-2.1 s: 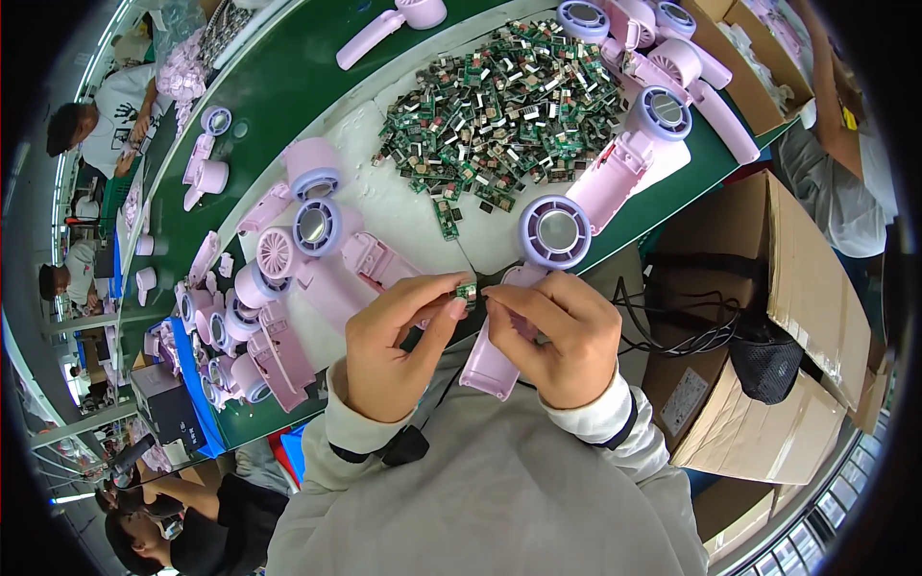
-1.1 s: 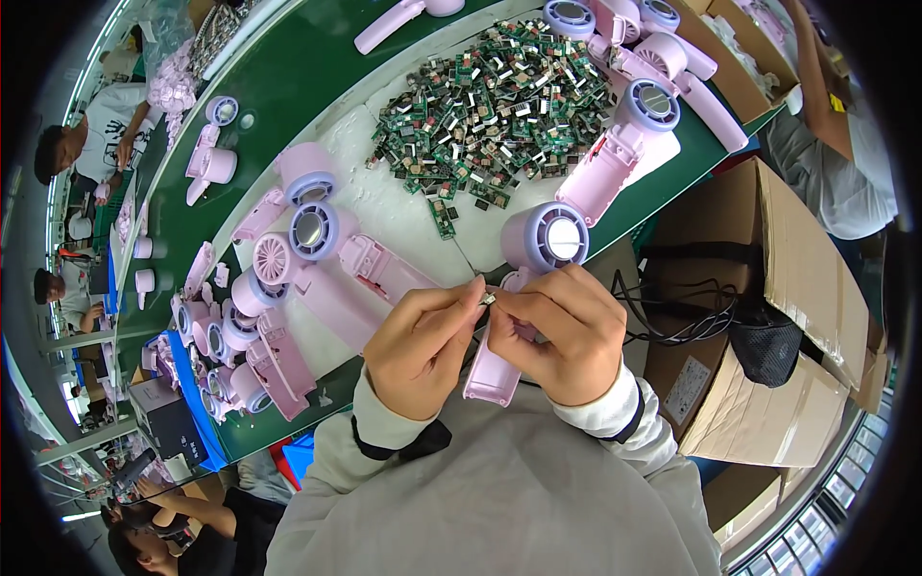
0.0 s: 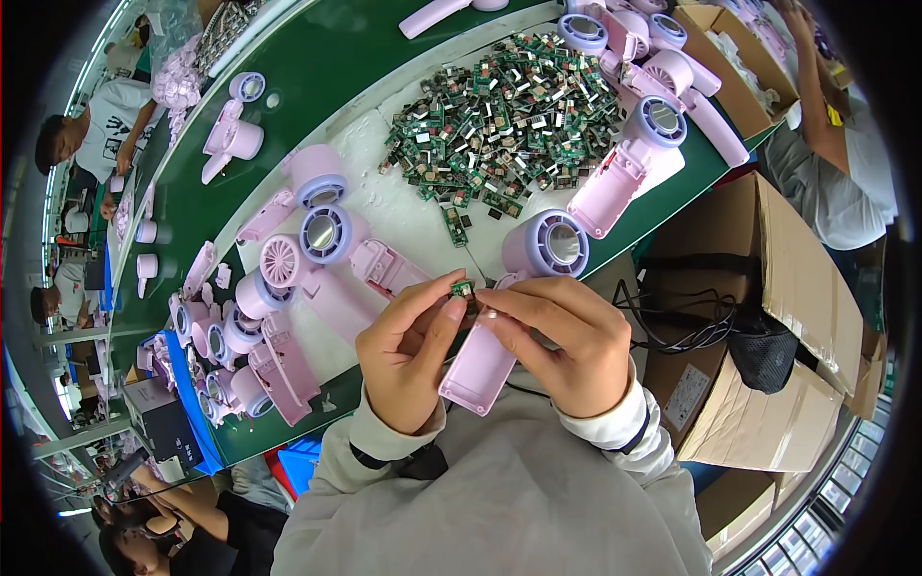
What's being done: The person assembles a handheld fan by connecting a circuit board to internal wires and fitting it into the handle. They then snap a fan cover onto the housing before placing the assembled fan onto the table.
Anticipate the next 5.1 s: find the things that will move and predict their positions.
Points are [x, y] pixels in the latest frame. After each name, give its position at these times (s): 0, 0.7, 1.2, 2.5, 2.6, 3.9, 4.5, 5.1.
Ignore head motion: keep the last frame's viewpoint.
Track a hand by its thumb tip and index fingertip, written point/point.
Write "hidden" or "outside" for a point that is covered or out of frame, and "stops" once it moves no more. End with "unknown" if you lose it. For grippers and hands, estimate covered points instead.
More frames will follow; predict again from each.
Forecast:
pink handheld fan body: [516, 300] [532, 307] [533, 312] [490, 305] [474, 241] outside stops
small green circuit board: [462, 289] [492, 307] [497, 312] [407, 298] [376, 211] hidden outside outside
pink handheld fan body: [449, 9] [449, 9] [449, 9] [449, 9] [449, 9] [462, 8] [528, 259] [533, 295]
left hand: [457, 310]/[457, 274] [476, 325]/[483, 287] [477, 328]/[484, 295] [407, 370]/[439, 240] [374, 339]/[414, 200] outside [477, 282]/[502, 231] [525, 286]/[538, 332]
right hand: [498, 317]/[495, 293] [518, 315]/[523, 302] [520, 320]/[522, 305] [534, 328]/[543, 317] [552, 315]/[562, 304] [595, 276]/[595, 259] [589, 250]/[539, 217] [615, 263]/[571, 223]

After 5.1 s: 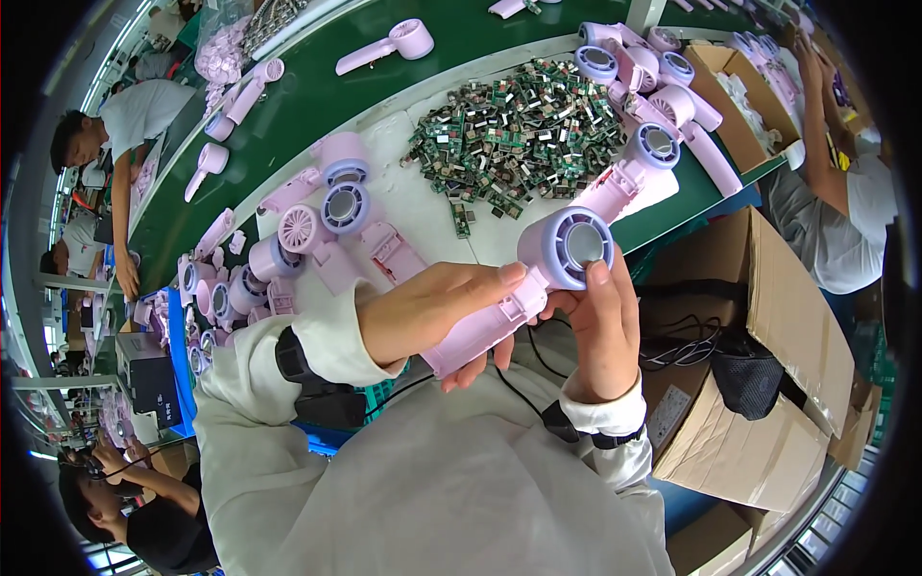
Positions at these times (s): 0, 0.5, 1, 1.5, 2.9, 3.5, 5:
pink handheld fan body: [524, 292] [526, 291] [125, 341] [177, 473] hidden hidden hidden
pink handheld fan body: [390, 46] [390, 46] [390, 46] [390, 46] [390, 46] [493, 16] [539, 276]
left hand: [517, 273]/[526, 323] [511, 258]/[528, 333] [137, 346]/[220, 333] [168, 470]/[190, 465] [188, 343]/[178, 324] [460, 32]/[453, 13] [475, 299]/[460, 288]
right hand: [600, 262]/[565, 229] [591, 268]/[566, 227] [574, 278]/[559, 239] [552, 258]/[530, 239] [519, 301]/[511, 281] [584, 352]/[592, 363] [525, 301]/[512, 268]

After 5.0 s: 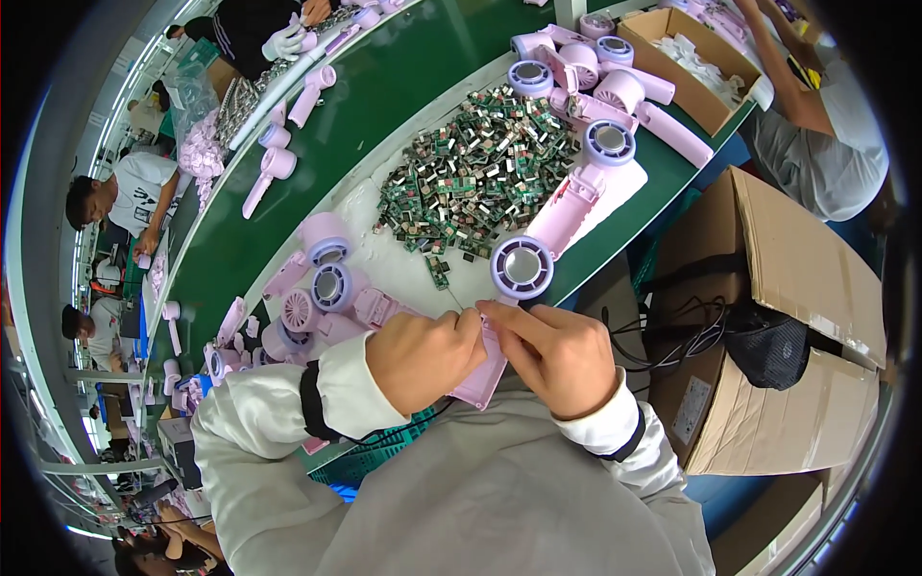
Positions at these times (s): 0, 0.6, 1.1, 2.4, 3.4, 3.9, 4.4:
pink handheld fan body: [503, 314] [501, 328] [508, 332] [475, 326] [474, 317] [481, 314] [486, 318]
small green circuit board: hidden hidden [444, 281] [441, 342] [437, 332] [439, 331] [451, 340]
left hand: [468, 341]/[452, 334] [464, 359]/[447, 351] [454, 283]/[452, 261] [435, 364]/[438, 331] [434, 360]/[430, 325] [434, 357]/[428, 326] [435, 363]/[437, 334]
right hand: [512, 334]/[491, 307] [488, 341]/[482, 326] [489, 351]/[486, 340] [476, 351]/[465, 339] [462, 370]/[455, 350] [470, 352]/[469, 334] [480, 355]/[475, 338]

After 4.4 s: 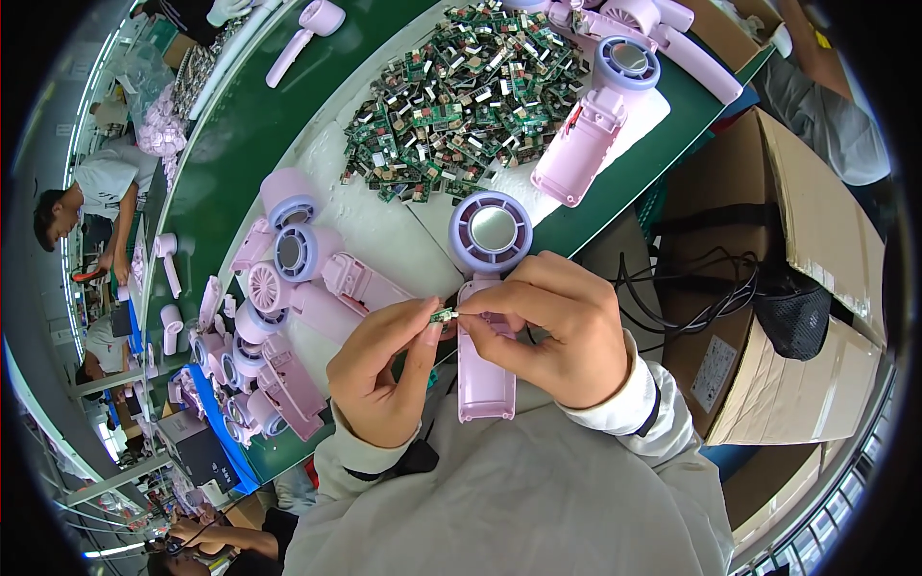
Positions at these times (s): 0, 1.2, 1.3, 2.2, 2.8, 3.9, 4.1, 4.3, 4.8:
pink handheld fan body: [488, 295] [498, 294] [502, 293] [254, 53] outside stops
small green circuit board: [444, 314] [456, 317] [457, 314] [244, 81] hidden outside stops
pink handheld fan body: [598, 115] [598, 115] [598, 115] [598, 115] [589, 120] [578, 213] [578, 196] [577, 199] [568, 219]
small green circuit board: hidden hidden hidden hidden hidden [476, 202] [471, 225] [474, 225] [484, 224]
left hand: [428, 333]/[427, 300] [426, 341]/[422, 305] [449, 348]/[419, 289] [255, 110]/[269, 82] [350, 48]/[347, 32] [454, 233]/[482, 200] [463, 249]/[485, 217] [478, 243]/[497, 218] [515, 316]/[538, 304]
right hand: [481, 323]/[474, 305] [466, 326]/[463, 315] [464, 326]/[461, 312] [555, 260]/[548, 244] [559, 213]/[572, 211] [541, 257]/[554, 249] [555, 225]/[550, 190] [559, 217]/[548, 189] [546, 255]/[531, 229]

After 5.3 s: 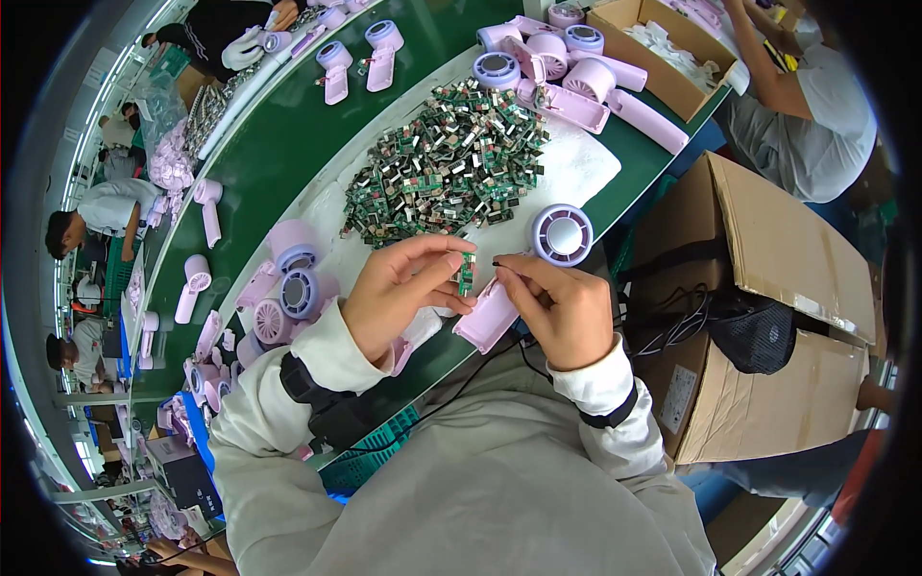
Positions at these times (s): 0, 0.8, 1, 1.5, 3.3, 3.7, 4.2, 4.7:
pink handheld fan body: [524, 276] [525, 296] [525, 300] [519, 291] [517, 285] [521, 283] [531, 265] [327, 89]
small green circuit board: [467, 274] [491, 299] [492, 305] [477, 287] [486, 280] [496, 280] [506, 279] [243, 84]
pink handheld fan body: [193, 285] [193, 285] [193, 285] [193, 285] [193, 285] [193, 285] [193, 285] [240, 209]
left hand: [459, 268]/[474, 252] [475, 299]/[492, 281] [477, 308]/[495, 292] [467, 288]/[480, 271] [470, 291]/[483, 268] [473, 293]/[487, 266] [485, 299]/[504, 256] [283, 127]/[302, 91]
right hand: [507, 278]/[508, 263] [512, 306]/[514, 290] [513, 307]/[512, 295] [506, 324]/[503, 293] [511, 299]/[513, 281] [511, 292]/[516, 282] [516, 292]/[524, 285] [564, 292]/[569, 284]

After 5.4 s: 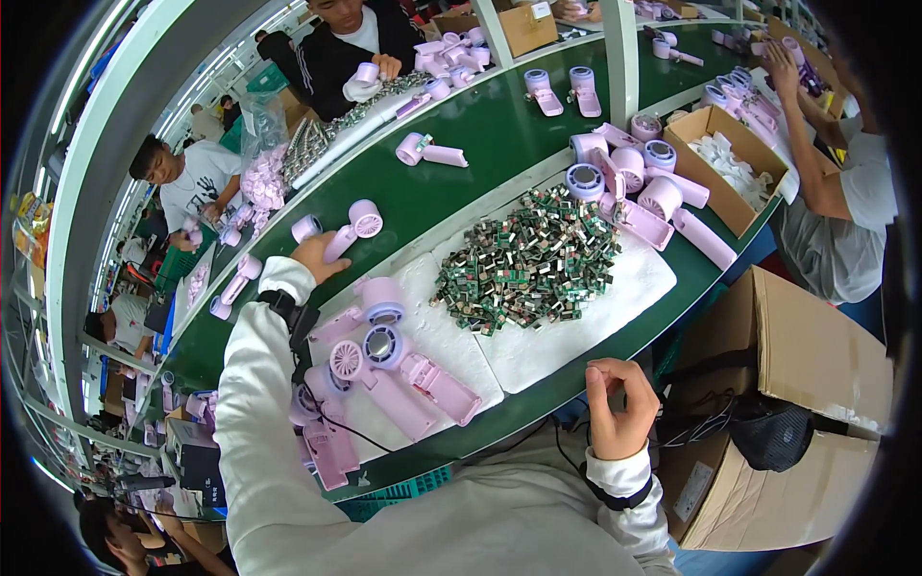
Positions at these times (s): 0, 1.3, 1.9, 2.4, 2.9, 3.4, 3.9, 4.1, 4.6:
pink handheld fan body: [353, 230] [576, 378] [579, 383] [581, 385] [580, 386] [573, 394] [576, 397] [575, 397] [575, 404]
small green circuit board: hidden hidden hidden hidden [519, 353] [546, 366] [553, 382] [552, 387] [551, 400]
left hand: [340, 251]/[327, 233] [544, 392]/[528, 384] [526, 382]/[526, 371] [512, 331]/[519, 316] [503, 359]/[520, 347] [537, 376]/[553, 360] [539, 390]/[557, 372] [536, 393]/[557, 374] [537, 402]/[560, 389]
right hand: [591, 375]/[596, 371] [567, 393]/[579, 371] [567, 389]/[571, 380] [569, 392]/[574, 384] [569, 398]/[572, 387] [567, 403]/[570, 393] [567, 403]/[573, 395] [567, 404]/[573, 397] [570, 410]/[571, 398]

